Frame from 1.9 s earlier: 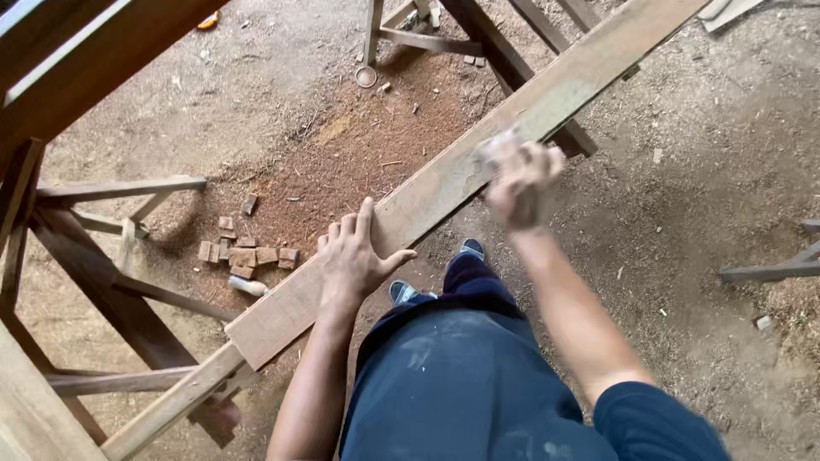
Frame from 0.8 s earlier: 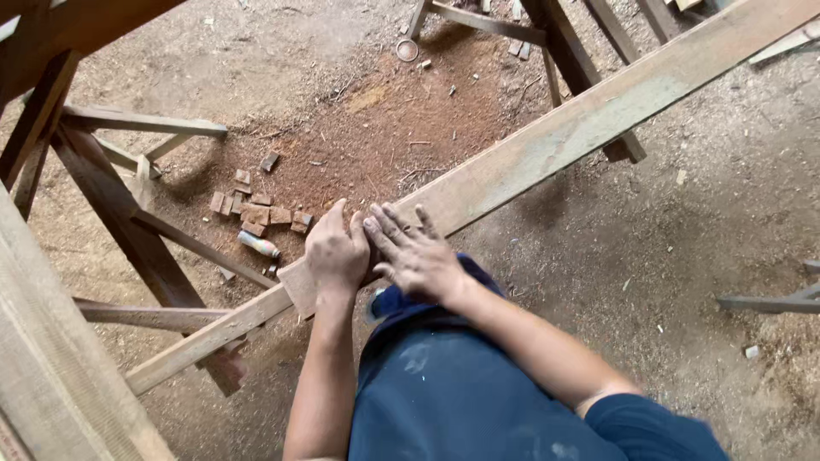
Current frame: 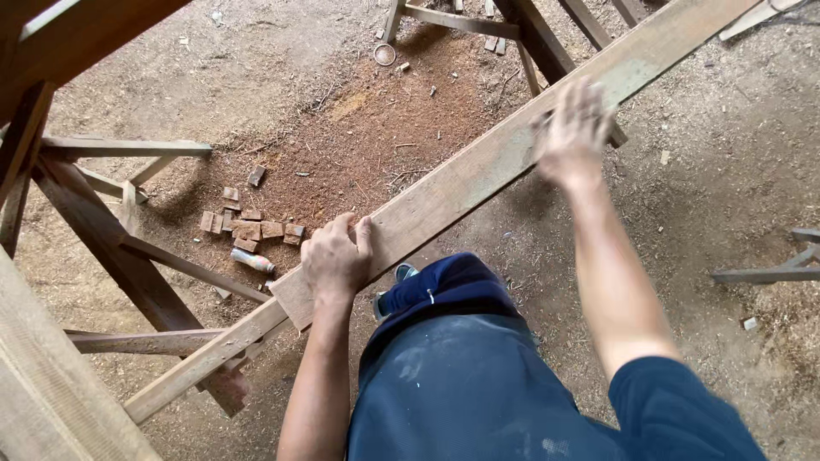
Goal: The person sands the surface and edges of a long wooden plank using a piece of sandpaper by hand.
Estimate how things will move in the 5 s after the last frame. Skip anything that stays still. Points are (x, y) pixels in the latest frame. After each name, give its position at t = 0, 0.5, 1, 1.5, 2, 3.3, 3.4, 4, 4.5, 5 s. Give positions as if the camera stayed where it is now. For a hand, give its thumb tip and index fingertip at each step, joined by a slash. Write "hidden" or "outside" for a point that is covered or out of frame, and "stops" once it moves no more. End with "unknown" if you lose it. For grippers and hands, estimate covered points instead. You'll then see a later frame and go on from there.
folded piece of sandpaper: (546, 123) (557, 130) (568, 136) (578, 143) (550, 155) (532, 154) (553, 148) (569, 133) (583, 107) (555, 132)
left hand: (367, 219)/(351, 216) (342, 218)/(326, 198) (346, 224)/(335, 207) (357, 222)/(350, 215) (354, 226)/(350, 221) (409, 225)/(381, 194) (407, 224)/(380, 194) (464, 226)/(431, 162) (506, 187)/(480, 111) (503, 188)/(473, 116)
right hand: (521, 119)/(534, 92) (469, 173)/(489, 128) (394, 292)/(387, 223) (428, 236)/(439, 173) (546, 176)/(549, 139) (534, 154)/(540, 149) (554, 151)/(559, 138) (577, 121)/(567, 121) (562, 105)/(561, 109) (547, 128)/(532, 137)

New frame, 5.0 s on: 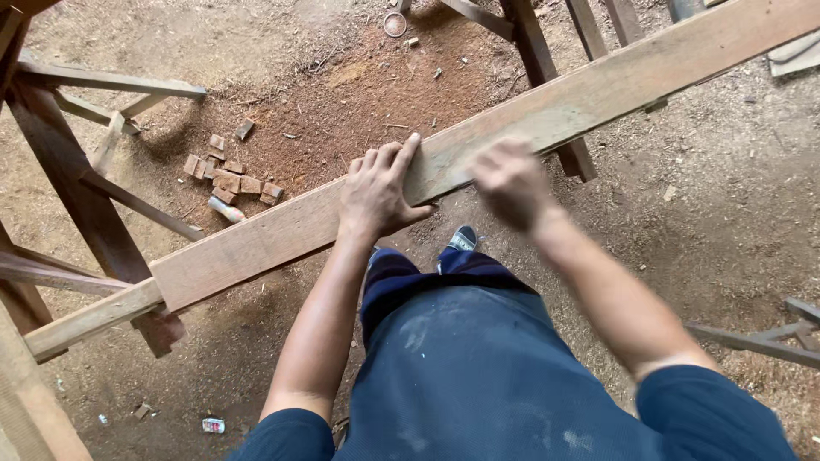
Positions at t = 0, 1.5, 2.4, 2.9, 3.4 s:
folded piece of sandpaper: (474, 169) (644, 85) (540, 141) (585, 139) hidden
left hand: (432, 212)/(410, 134) (437, 224)/(409, 143) (446, 214)/(417, 132) (516, 186)/(503, 109) (524, 176)/(501, 100)
right hand: (479, 162)/(464, 167) (621, 71)/(616, 79) (546, 150)/(545, 126) (560, 131)/(601, 77) (599, 109)/(636, 68)

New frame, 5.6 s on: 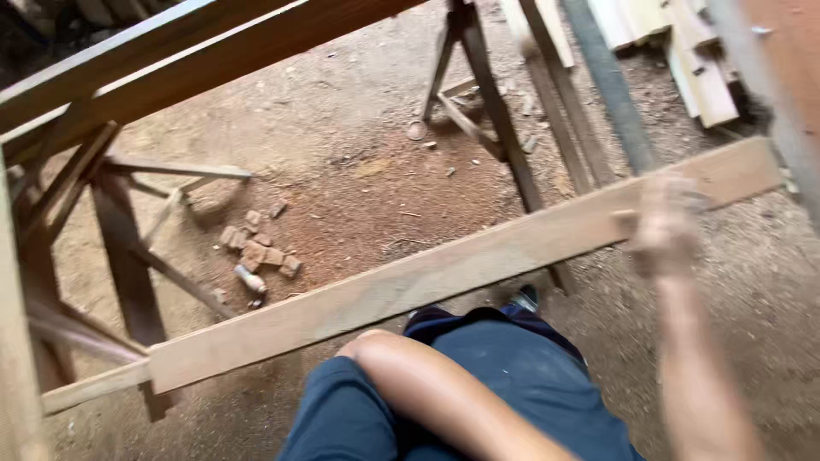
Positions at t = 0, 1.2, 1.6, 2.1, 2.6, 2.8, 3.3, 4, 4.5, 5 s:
folded piece of sandpaper: (628, 222) (531, 195) (548, 186) (569, 175) (589, 165) (588, 171) (568, 174) (641, 107) (602, 118) (602, 128)
left hand: outside (504, 248)/(476, 180) (512, 247)/(480, 176) (514, 247)/(483, 179) (515, 246)/(485, 177) (515, 247)/(488, 176) (514, 245)/(486, 174) (466, 261)/(418, 180) (446, 265)/(413, 190) (445, 264)/(415, 191)
right hand: (590, 184)/(626, 138) (499, 256)/(515, 189) (515, 269)/(550, 186) (587, 180)/(629, 148) (607, 145)/(624, 107) (577, 172)/(584, 145) (563, 170)/(571, 156) (633, 94)/(641, 104) (611, 124)/(591, 120) (613, 120)/(598, 120)

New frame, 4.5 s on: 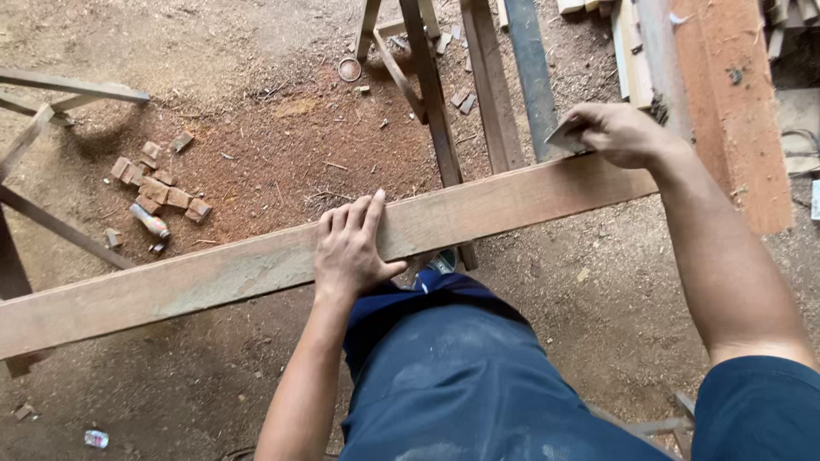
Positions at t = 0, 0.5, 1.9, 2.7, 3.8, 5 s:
folded piece of sandpaper: (568, 137) (566, 147) (457, 182) (465, 178) (281, 237) (101, 278)
left hand: (405, 269)/(377, 190) (404, 269)/(379, 191) (412, 266)/(373, 191) (254, 211)/(218, 199) (110, 284)/(55, 269) (36, 293)/outside
right hand: (575, 144)/(557, 138) (577, 140)/(563, 137) (457, 184)/(447, 178) (458, 181)/(452, 174) (281, 233)/(272, 229) (94, 277)/(100, 269)

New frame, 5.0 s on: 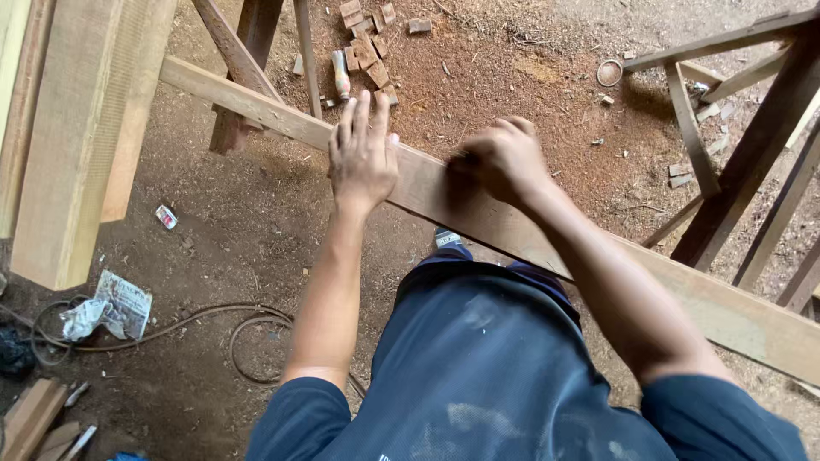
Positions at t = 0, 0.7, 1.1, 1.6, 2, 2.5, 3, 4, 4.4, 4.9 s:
folded piece of sandpaper: (461, 166) (547, 288) (699, 345) (727, 391) (817, 451) (773, 432) (686, 419) (657, 397) (682, 411) (664, 406)
left hand: (394, 136)/(378, 95) (530, 276)/(554, 233) (556, 277)/(564, 247) (547, 272)/(548, 246) (551, 266)/(543, 245) (545, 269)/(537, 249) (609, 390)/(668, 340) (614, 375)/(688, 332) stops
right hand: (459, 162)/(465, 157) (557, 303)/(555, 289) (703, 341)/(690, 337) (751, 400)/(729, 381) outside/(814, 434) (786, 435)/(770, 418) (682, 416)/(688, 412) (672, 395)/(649, 407) (695, 408)/(679, 409) (683, 399)/(663, 412)

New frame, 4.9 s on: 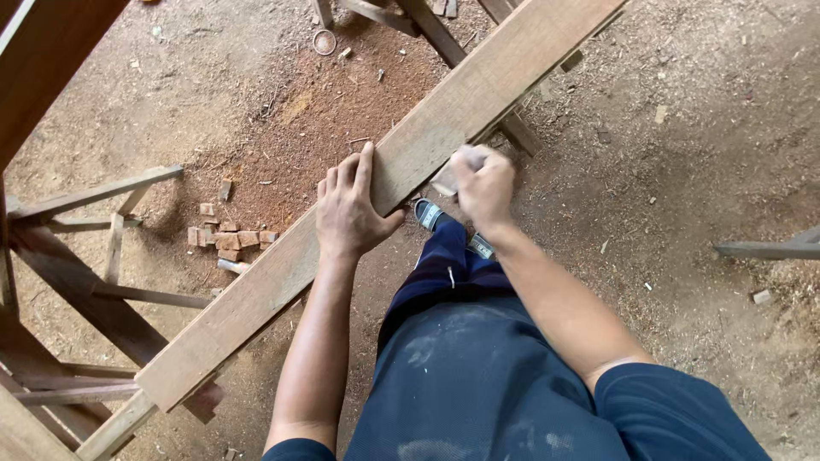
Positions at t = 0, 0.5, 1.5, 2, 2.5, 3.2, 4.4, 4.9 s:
folded piece of sandpaper: (457, 172) (478, 147) (490, 148) (555, 121) (533, 111) (528, 110) (462, 134) hidden
left hand: (401, 215)/(364, 140) (400, 217)/(361, 144) (464, 165)/(452, 116) (464, 163)/(447, 115) (461, 166)/(445, 116) (459, 164)/(443, 113) (462, 178)/(423, 107) (475, 156)/(432, 75)
right hand: (457, 150)/(463, 175) (480, 129)/(481, 148) (495, 134)/(484, 146) (556, 107)/(546, 124) (508, 122)/(514, 106) (505, 123)/(506, 121) (473, 145)/(460, 130) (501, 96)/(482, 101)

